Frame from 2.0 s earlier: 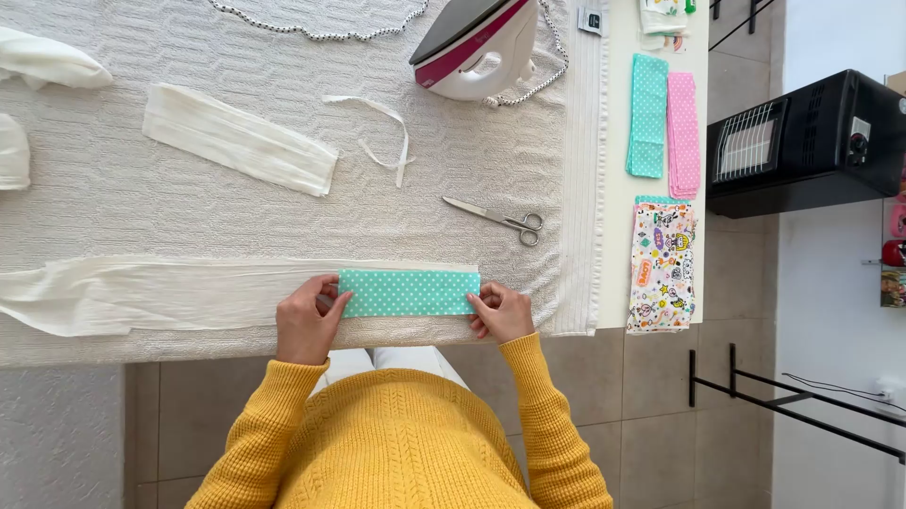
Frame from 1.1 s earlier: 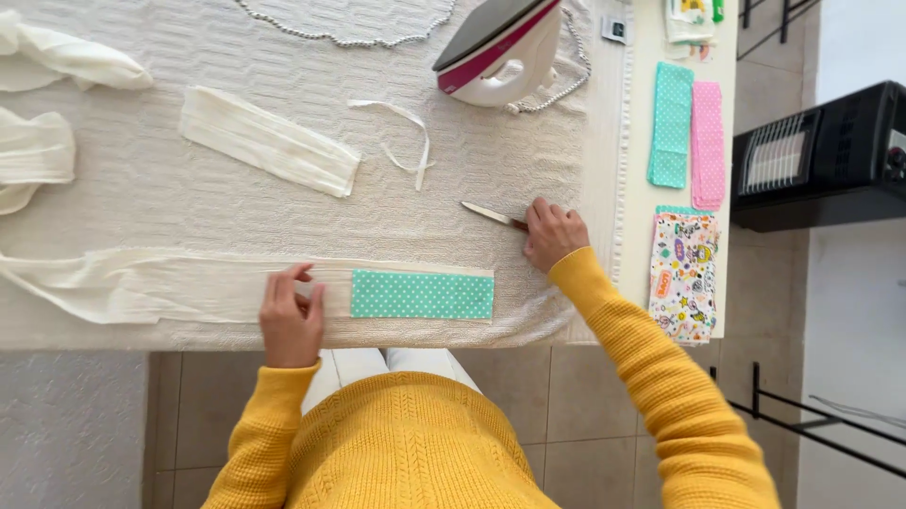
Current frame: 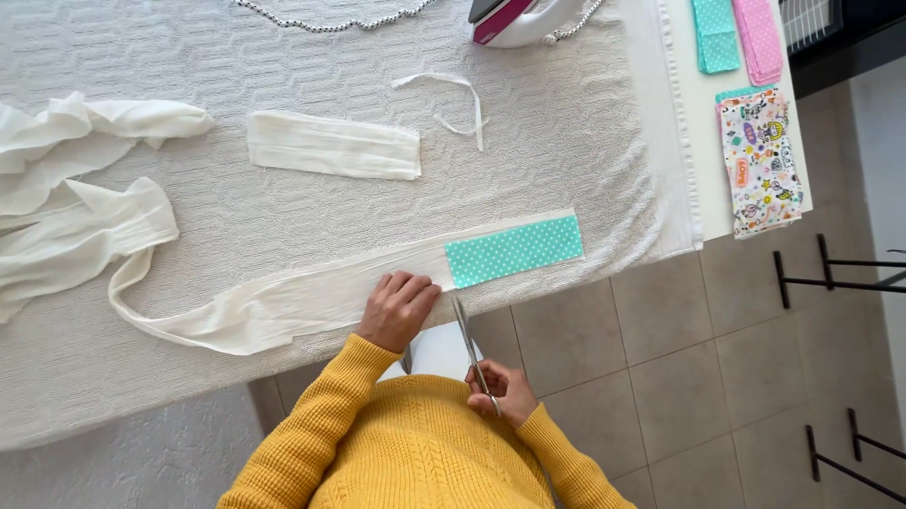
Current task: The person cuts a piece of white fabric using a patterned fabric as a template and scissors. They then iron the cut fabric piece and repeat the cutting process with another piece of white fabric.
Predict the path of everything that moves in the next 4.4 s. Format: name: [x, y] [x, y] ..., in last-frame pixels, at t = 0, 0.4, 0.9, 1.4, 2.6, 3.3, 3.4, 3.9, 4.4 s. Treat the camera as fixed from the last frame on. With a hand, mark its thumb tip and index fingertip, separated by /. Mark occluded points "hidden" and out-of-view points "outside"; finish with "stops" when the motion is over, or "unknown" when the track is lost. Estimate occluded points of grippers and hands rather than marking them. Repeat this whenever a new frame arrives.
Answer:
teal polka-dot fabric template: [514, 250] [514, 250] [514, 250] [514, 250] [514, 250] [517, 258] [520, 256] [464, 273] [380, 287]
metal scissors: [474, 355] [468, 319] [466, 319] [462, 310] [458, 287] [607, 196] [620, 190] [612, 193] [612, 193]
left hand: [435, 296]/[435, 288] [435, 298]/[434, 288] [435, 298]/[435, 289] [429, 297]/[434, 290] [429, 299]/[437, 288] [471, 265]/[461, 241] [474, 263]/[464, 246] [425, 275]/[411, 265] [328, 294]/[304, 278]
right hand: [468, 400]/[469, 379] [458, 352]/[461, 346] [455, 350]/[458, 349] [448, 340]/[457, 341] [445, 314]/[457, 323] [601, 242]/[620, 215] [623, 235]/[637, 199] [504, 272]/[502, 257] [429, 275]/[444, 274]

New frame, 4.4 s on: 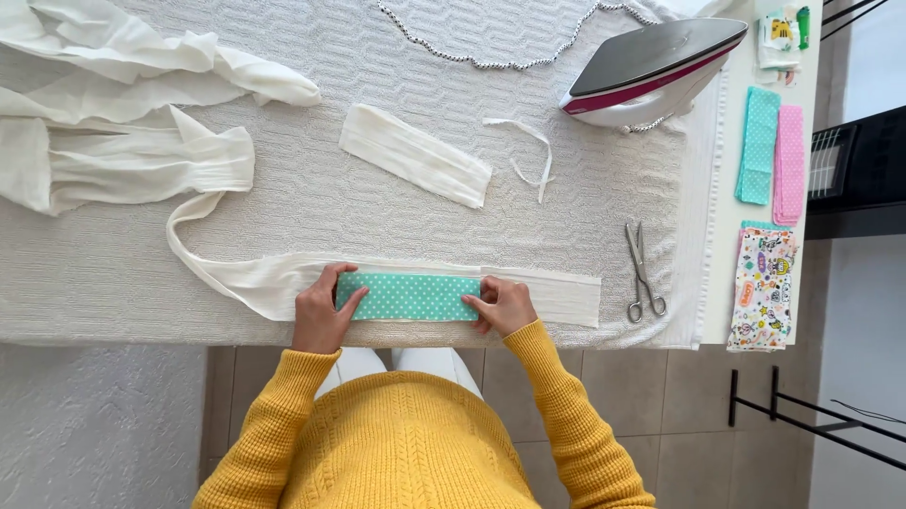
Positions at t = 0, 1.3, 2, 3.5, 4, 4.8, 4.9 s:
metal scissors: [641, 274] [646, 283] [345, 391] [334, 355] [335, 341] [338, 315] [337, 309]
left hand: [367, 289]/[350, 267] [253, 313]/[245, 321] [297, 330]/[315, 310] [293, 320]/[292, 312] stops
right hand: [462, 300]/[473, 303] [646, 298]/[656, 295] [350, 408]/[338, 380] [307, 380]/[322, 388] [310, 366]/[323, 375] [313, 340]/[328, 353] [312, 335]/[328, 349]

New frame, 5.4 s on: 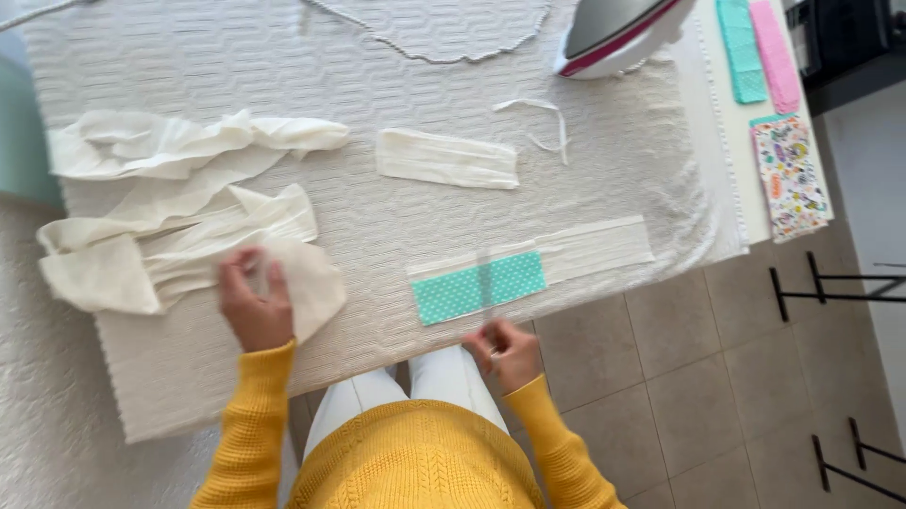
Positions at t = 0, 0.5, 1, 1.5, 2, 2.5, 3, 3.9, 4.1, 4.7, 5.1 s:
teal polka-dot fabric template: [478, 287] [498, 288] [505, 288] [529, 237] [440, 246] [445, 257] [454, 251] stops
metal scissors: [487, 301] [659, 221] [767, 174] [550, 233] [499, 227] [514, 238] [551, 319] [543, 321] [534, 316] [528, 313] [516, 304]
long white fabric: [205, 233] [239, 228] stops
white fabric rectangle: [595, 252] [595, 252] [692, 215] [678, 220] stops
white fabric rectangle: [470, 260] [459, 267] [486, 259] [520, 256] [442, 279] [434, 282] [433, 285] [442, 282] [442, 276] stops
left hand: [274, 261]/[257, 253] [523, 279]/[511, 248] [533, 276]/[528, 261] [522, 229]/[505, 211] [392, 232]/[374, 222] [412, 288]/[375, 284] [484, 313]/[473, 319] [497, 308]/[500, 315] [497, 306]/[500, 312] stops
right hand: [466, 337]/[478, 341] [631, 244]/[661, 244] [734, 191]/[770, 184] [548, 292]/[522, 241] [492, 269]/[504, 242] [506, 275]/[513, 258] [573, 347]/[574, 340] [562, 348]/[564, 345] [553, 343]/[555, 339] [545, 343]/[555, 338] [531, 330]/[542, 328]

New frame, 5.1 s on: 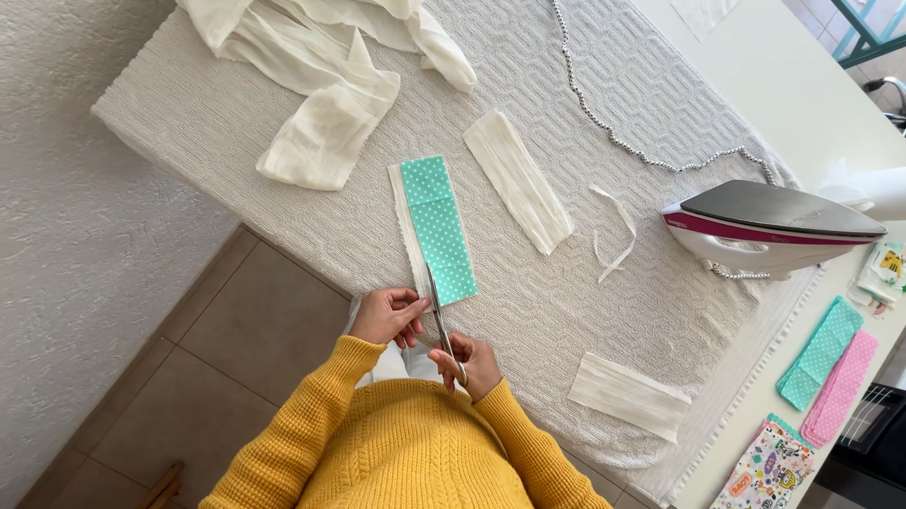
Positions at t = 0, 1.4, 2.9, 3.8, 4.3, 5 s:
teal polka-dot fabric template: [439, 230] [439, 230] [439, 230] [439, 230] [439, 230] [429, 208]
metal scissors: [442, 324] [436, 290] [428, 233] [482, 248] [643, 352] [664, 329]
white fabric rectangle: [408, 233] [410, 230] [410, 195] hidden hidden hidden
thin white fabric strip: hidden hidden [418, 242] [440, 266] [632, 272] [614, 265]
left hand: [428, 302]/[427, 311] [424, 303]/[428, 307] [424, 302]/[432, 304] [460, 334]/[459, 339] [607, 287]/[615, 278] [414, 173]/[411, 133]
right hand: [431, 354]/[442, 363] [421, 315]/[433, 327] [410, 253]/[423, 266] [456, 268]/[472, 277] [621, 385]/[649, 367] [461, 216]/[487, 179]

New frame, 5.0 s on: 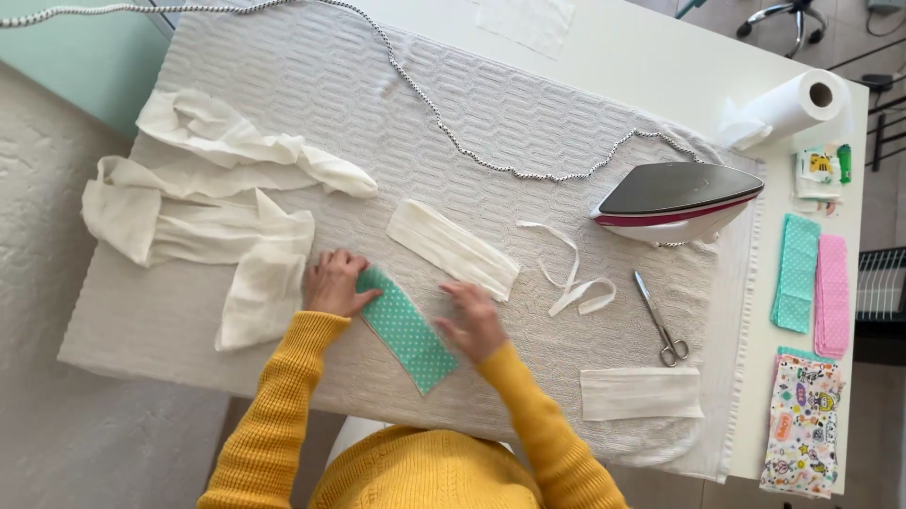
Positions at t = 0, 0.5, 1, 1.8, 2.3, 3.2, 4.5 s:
teal polka-dot fabric template: [403, 328] [454, 259] [449, 248] [449, 249] [442, 247] [657, 411] [414, 365]
white fabric rectangle: [641, 393] [641, 393] [641, 393] [641, 393] [641, 393] [641, 393] [416, 344]
white fabric rectangle: hidden [447, 283] [423, 266] [427, 268] [439, 256] stops
left hand: [379, 297]/[362, 264] [421, 231]/[419, 224] [484, 295]/[490, 280] [484, 285]/[482, 278] [438, 293]/[436, 283] [610, 405]/[608, 385] [372, 348]/[342, 333]
right hand: [434, 323]/[441, 283] [495, 304]/[508, 280] [496, 305]/[513, 280] [491, 293]/[511, 278] [464, 264]/[467, 260] [689, 411]/[696, 411] [459, 380]/[472, 358]

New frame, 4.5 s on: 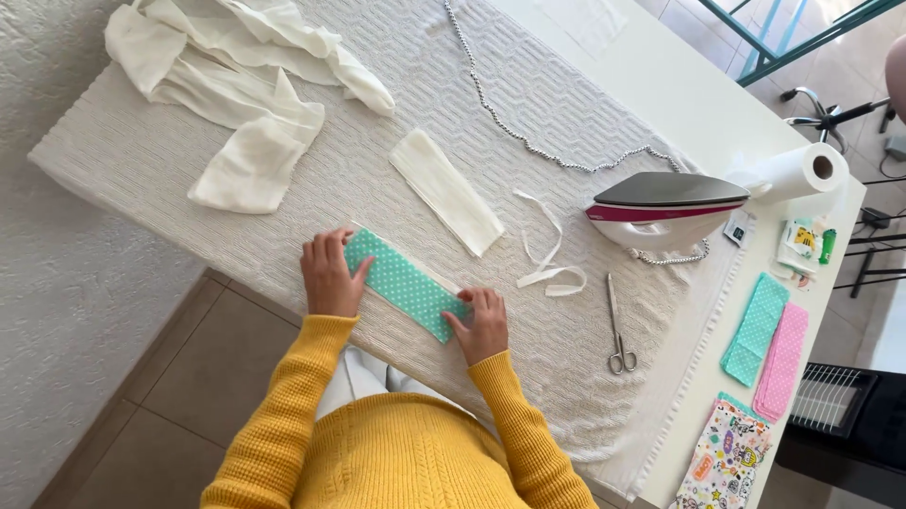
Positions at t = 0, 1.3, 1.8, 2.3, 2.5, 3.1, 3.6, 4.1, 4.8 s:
metal scissors: [616, 328] [616, 328] [616, 328] [636, 337] [632, 330] [527, 351] [539, 343] [537, 338] [521, 322]
left hand: [372, 257]/[351, 230] [360, 253]/[342, 252] [377, 256]/[357, 230] [446, 330]/[445, 289] [425, 296]/[399, 253] [446, 319]/[415, 278] [449, 314]/[417, 273] stops
right hand: [443, 316]/[462, 297] [453, 304]/[465, 301] [461, 305]/[482, 293] [638, 365]/[654, 358] [635, 356]/[648, 353] [545, 385]/[526, 361] [551, 372]/[550, 366] [548, 365]/[546, 361] [529, 351]/[531, 345]

